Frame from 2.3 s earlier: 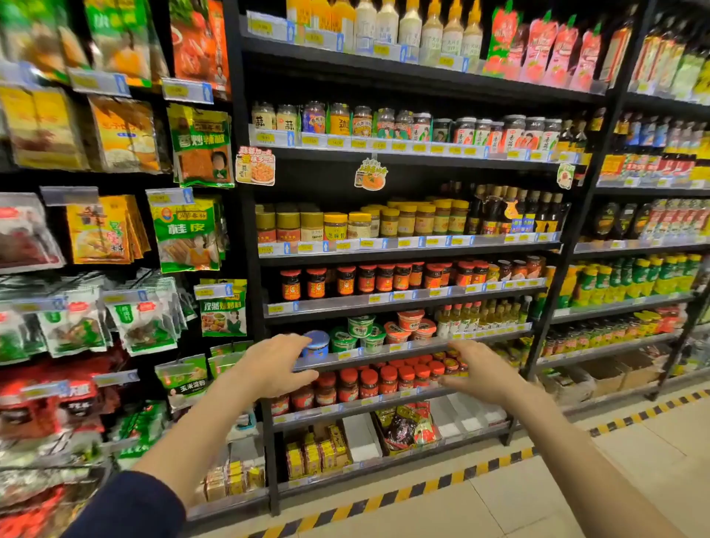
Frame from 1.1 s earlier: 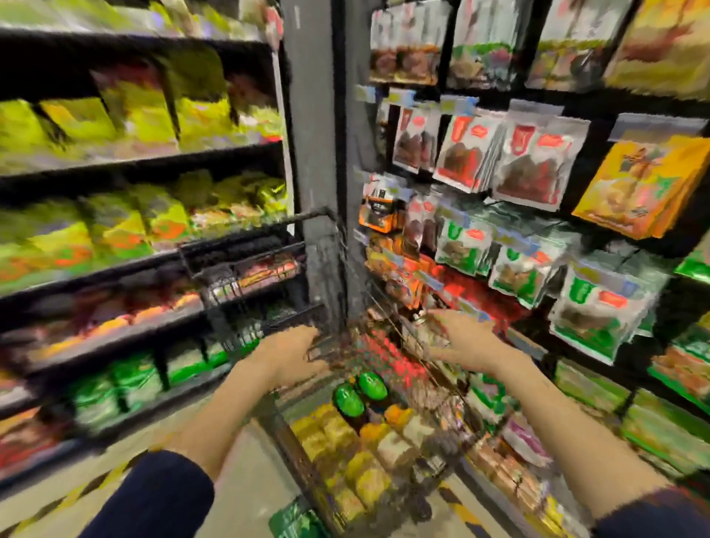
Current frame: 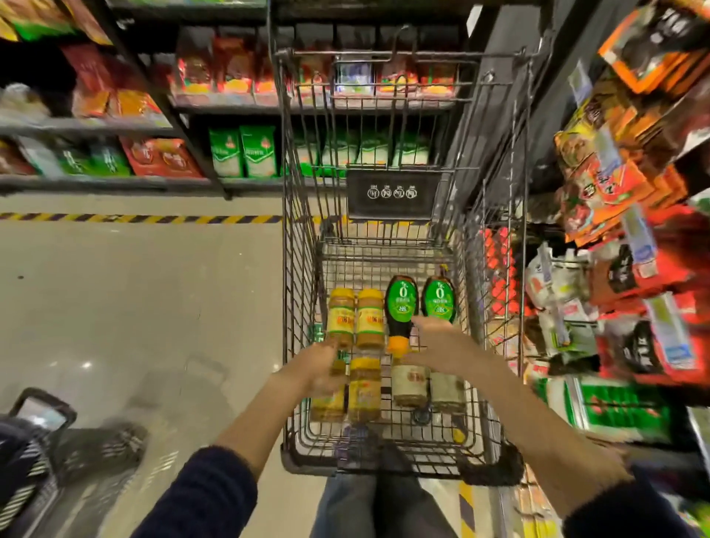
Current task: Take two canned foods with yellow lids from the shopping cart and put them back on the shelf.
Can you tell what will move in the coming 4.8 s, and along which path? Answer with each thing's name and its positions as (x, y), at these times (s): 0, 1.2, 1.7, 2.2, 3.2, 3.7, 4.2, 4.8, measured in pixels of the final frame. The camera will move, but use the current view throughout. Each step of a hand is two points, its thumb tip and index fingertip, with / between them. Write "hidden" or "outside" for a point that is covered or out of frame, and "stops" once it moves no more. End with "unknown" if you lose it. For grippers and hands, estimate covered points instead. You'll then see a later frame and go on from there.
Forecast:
yellow-lidded jar with yellow label: (327, 397) (327, 397) (333, 385) (334, 366) (312, 317) (325, 230) (446, 73) hidden
yellow-lidded jar with yellow label: (364, 388) (364, 388) (364, 388) (370, 385) (367, 359) (436, 227) outside hidden
left hand: (347, 369)/(338, 344) (359, 411)/(332, 399) (350, 401)/(340, 393) (355, 382)/(340, 364) (329, 335)/(320, 317) (342, 279)/(325, 232) (472, 307)/(441, 66) unknown
right hand: (399, 353)/(409, 312) (385, 400)/(391, 376) (382, 409)/(389, 386) (355, 409)/(360, 402) (355, 369)/(363, 361) (413, 278)/(444, 236) (687, 300)/outside unknown

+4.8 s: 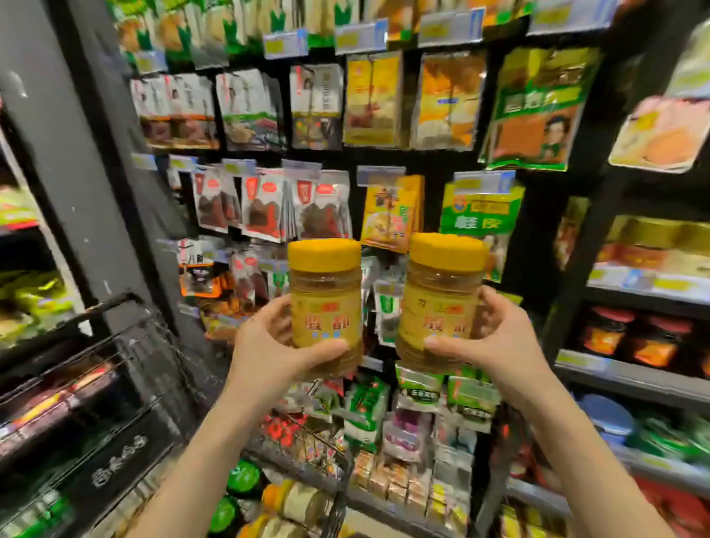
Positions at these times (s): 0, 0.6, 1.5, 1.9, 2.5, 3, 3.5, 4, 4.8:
yellow-lidded jar with yellow label: (325, 307) outside outside outside outside outside outside outside outside
yellow-lidded jar with yellow label: (440, 303) outside outside outside outside outside outside outside outside
left hand: (347, 348)/(310, 298) outside outside outside outside outside outside outside outside
right hand: (409, 345)/(433, 289) outside outside outside outside outside outside outside outside

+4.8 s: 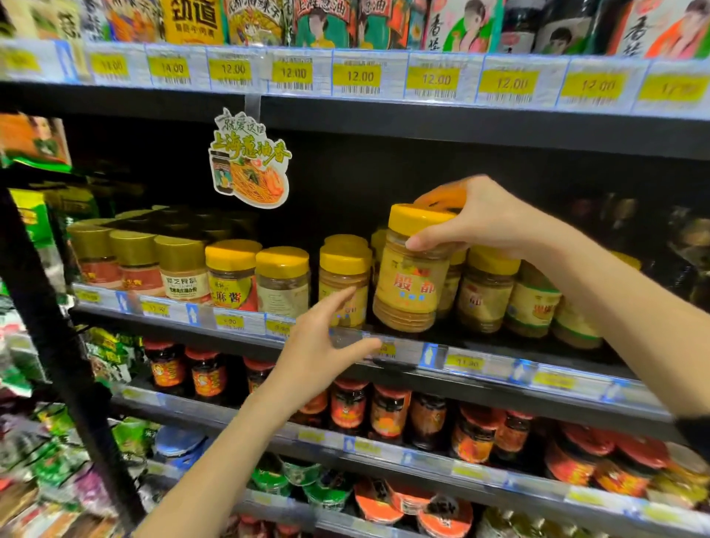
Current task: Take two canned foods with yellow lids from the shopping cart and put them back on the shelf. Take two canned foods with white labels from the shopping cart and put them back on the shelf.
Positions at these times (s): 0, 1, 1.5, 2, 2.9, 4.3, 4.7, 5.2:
yellow-lidded jar with yellow label: (413, 268) (395, 294) stops
left hand: (384, 340)/(360, 281) (341, 359)/(335, 316) (337, 365)/(335, 310) (63, 441)/(66, 380) outside outside outside outside
right hand: (406, 242)/(405, 204) (384, 282)/(394, 242) (397, 284)/(408, 233) (169, 393)/(145, 337) outside outside outside outside

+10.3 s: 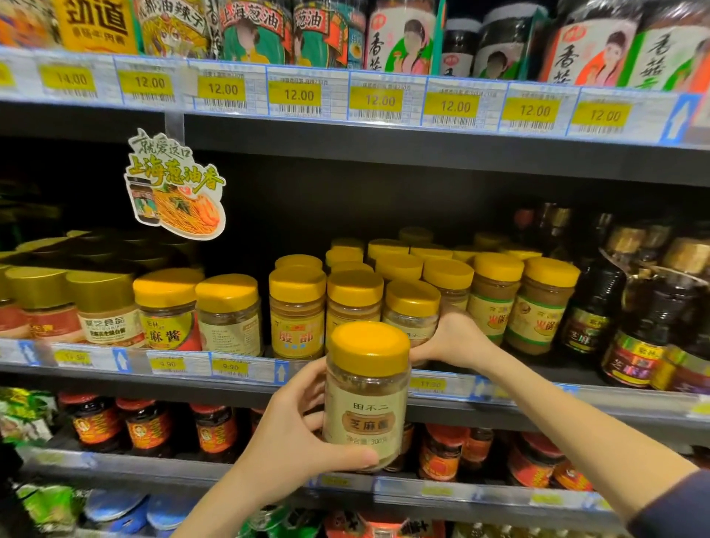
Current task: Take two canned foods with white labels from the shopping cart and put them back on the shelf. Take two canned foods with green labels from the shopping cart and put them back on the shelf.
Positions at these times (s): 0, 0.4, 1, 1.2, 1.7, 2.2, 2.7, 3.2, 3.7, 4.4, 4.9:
yellow-lidded jar with white label: (367, 396) (393, 376) (488, 343) (499, 335) (505, 301) (479, 332) (476, 332) (475, 332) (475, 332) hidden hidden
left hand: (380, 465)/(355, 356) (402, 438)/(377, 342) (484, 398)/(447, 310) (498, 389)/(455, 299) (393, 403)/(372, 365) (383, 413)/(364, 367) (383, 413)/(364, 367) (385, 416)/(367, 361) outside/(139, 463) unknown
right hand: (393, 357)/(405, 318) (417, 323)/(430, 307) (481, 343)/(459, 280) (506, 327)/(466, 268) (495, 293)/(493, 248) (474, 328)/(464, 279) (478, 334)/(469, 277) (476, 338)/(468, 272) (355, 450)/(370, 354) outside outside

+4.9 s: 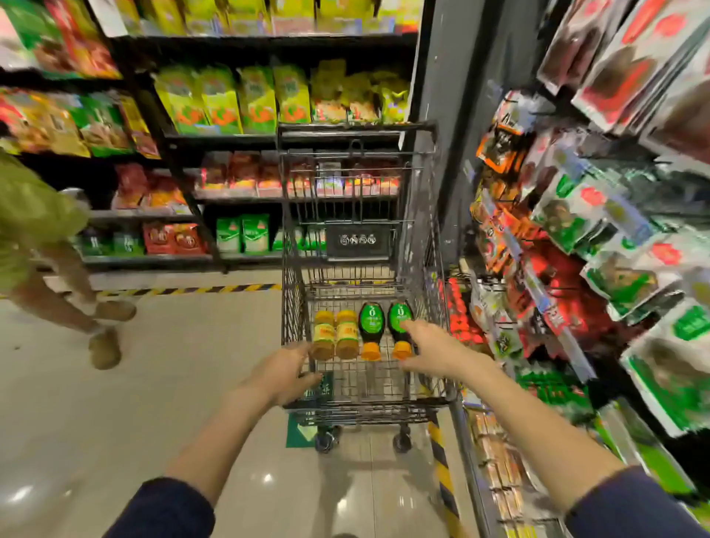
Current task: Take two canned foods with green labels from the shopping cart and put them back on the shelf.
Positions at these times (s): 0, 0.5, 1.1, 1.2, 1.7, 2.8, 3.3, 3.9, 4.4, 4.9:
yellow-lidded jar with green-edged label: (323, 335) (323, 335) (323, 335) (323, 335) (323, 312) (316, 273) (334, 236) (489, 157) outside hidden
yellow-lidded jar with green-edged label: (347, 334) (347, 334) (347, 334) (347, 334) (347, 334) (340, 322) (375, 253) (574, 190) hidden hidden
left hand: (323, 370)/(316, 339) (331, 334)/(325, 326) (331, 337)/(320, 334) (325, 333)/(318, 331) (339, 318)/(328, 314) (326, 274)/(317, 275) (341, 251)/(335, 233) (485, 178)/(493, 160) outside unknown
right hand: (398, 365)/(401, 320) (377, 324)/(380, 316) (374, 330)/(373, 322) (374, 331)/(373, 322) (365, 335)/(370, 333) (332, 327)/(343, 335) (370, 266)/(375, 260) (541, 225)/(579, 203) unknown

